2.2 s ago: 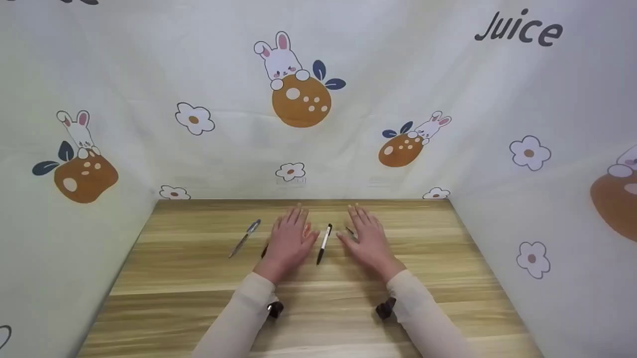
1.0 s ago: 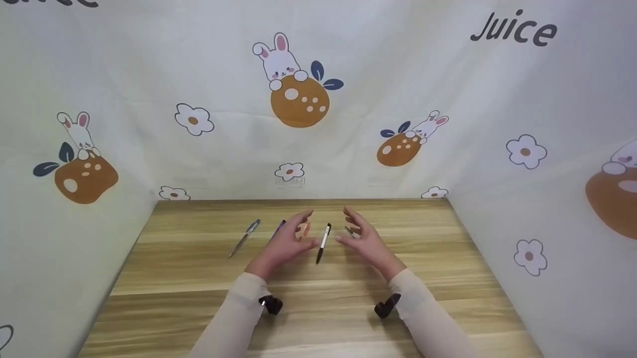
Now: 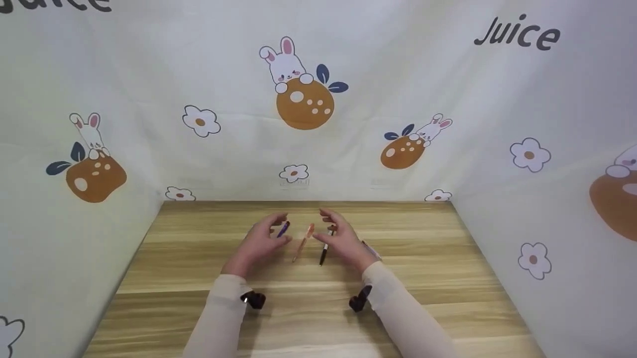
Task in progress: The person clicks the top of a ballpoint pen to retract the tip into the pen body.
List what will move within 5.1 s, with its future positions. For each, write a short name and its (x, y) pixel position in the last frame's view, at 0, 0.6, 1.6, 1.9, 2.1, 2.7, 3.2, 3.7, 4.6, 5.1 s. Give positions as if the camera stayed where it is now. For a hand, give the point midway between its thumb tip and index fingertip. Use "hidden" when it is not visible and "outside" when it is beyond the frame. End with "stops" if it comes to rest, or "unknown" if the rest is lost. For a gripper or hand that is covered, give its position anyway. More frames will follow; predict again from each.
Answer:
clear pen with light blue top: (250, 237) (250, 237) (250, 237) (250, 237) (250, 237) (250, 236) (250, 236) (251, 235) (255, 232) (262, 228)
left hand: (285, 228) (268, 227) (247, 234) (244, 236) (243, 237) (243, 242) (244, 245) (244, 245) (247, 240) (255, 237)
right hand: (313, 224) (295, 221) (268, 219) (264, 219) (261, 219) (258, 222) (257, 223) (258, 224) (262, 221) (272, 215)

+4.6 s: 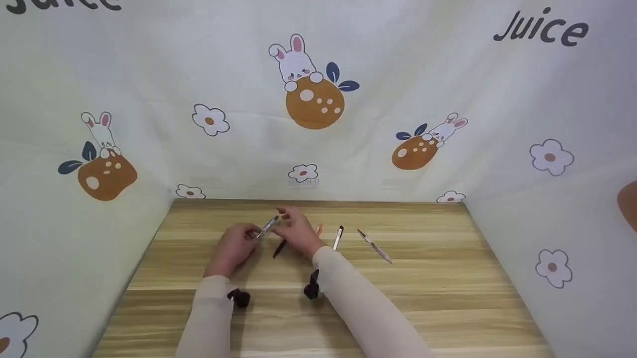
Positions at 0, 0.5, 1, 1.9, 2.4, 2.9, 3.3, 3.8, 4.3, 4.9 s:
clear pen with light blue top: (263, 232) (270, 229) (278, 227) (294, 228) (302, 228) (313, 230) (322, 230) (331, 234) (338, 235) (343, 235)
left hand: (255, 240) (263, 237) (270, 237) (287, 235) (297, 238) (308, 242) (316, 242) (327, 246) (334, 247) (338, 248)
right hand: (270, 221) (280, 214) (288, 213) (297, 214) (303, 213) (310, 216) (318, 216) (326, 218) (333, 219) (337, 219)

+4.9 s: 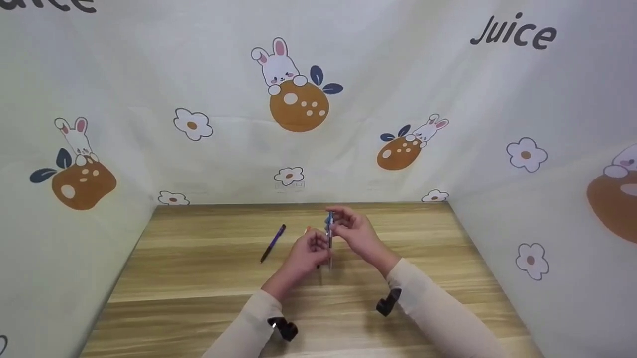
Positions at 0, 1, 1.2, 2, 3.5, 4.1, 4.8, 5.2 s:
clear pen with light blue top: (330, 237) (331, 239) (332, 239) (332, 239) (324, 236) (307, 235) (291, 233) (281, 231)
left hand: (326, 249) (328, 250) (327, 250) (329, 250) (319, 248) (302, 246) (283, 244) (274, 243)
right hand: (324, 221) (325, 223) (325, 223) (327, 222) (321, 219) (306, 219) (292, 219) (283, 218)

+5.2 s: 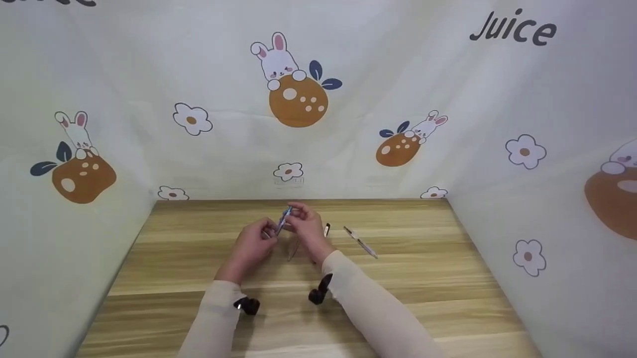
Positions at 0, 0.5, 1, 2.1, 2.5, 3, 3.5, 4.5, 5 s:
clear pen with light blue top: (280, 227) (270, 226) (260, 225) (243, 227) (233, 226) (225, 226) (219, 224) stops
left hand: (273, 238) (262, 235) (252, 234) (236, 234) (226, 233) (219, 232) (213, 230) (208, 230) (207, 230)
right hand: (282, 214) (273, 212) (265, 214) (252, 217) stops

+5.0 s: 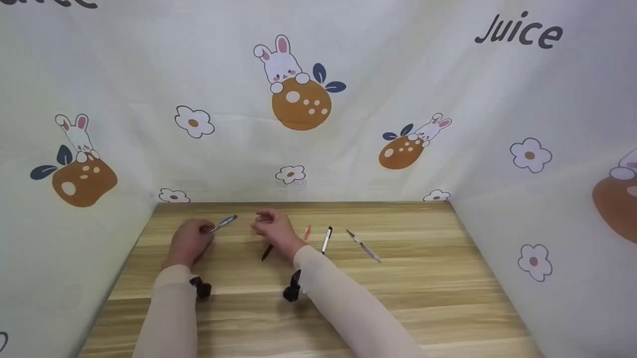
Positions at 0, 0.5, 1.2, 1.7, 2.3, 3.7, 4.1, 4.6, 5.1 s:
purple pen with black grip: (270, 248) (270, 248) (270, 248) (270, 248) (270, 248) (274, 242) (275, 242) (275, 236) (276, 234)
left hand: (209, 234) (215, 230) (247, 231) (258, 235) (263, 243) (269, 250) (270, 249) (270, 242) (273, 238)
right hand: (250, 222) (262, 221) (283, 218) (286, 222) (285, 222) (282, 223) (284, 223) (289, 218) (293, 215)

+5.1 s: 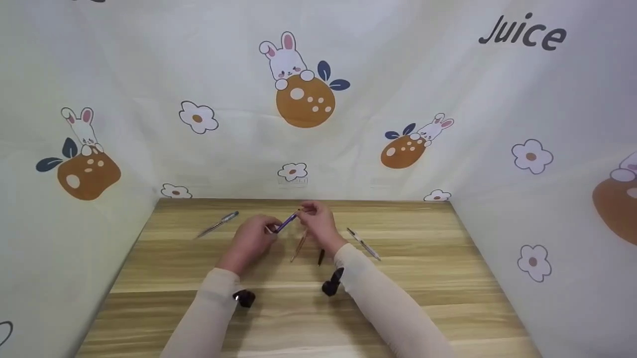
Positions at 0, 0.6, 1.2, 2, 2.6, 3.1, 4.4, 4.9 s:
purple pen with black grip: (281, 228) (286, 227) (293, 224) (305, 228) (315, 236) (325, 243) (329, 244) (331, 244)
left hand: (275, 235) (281, 234) (286, 233) (300, 237) (311, 245) (321, 253) (325, 257) (327, 255)
right hand: (294, 212) (294, 212) (297, 208) (305, 209) (314, 214) (319, 220) (321, 223) (324, 223)

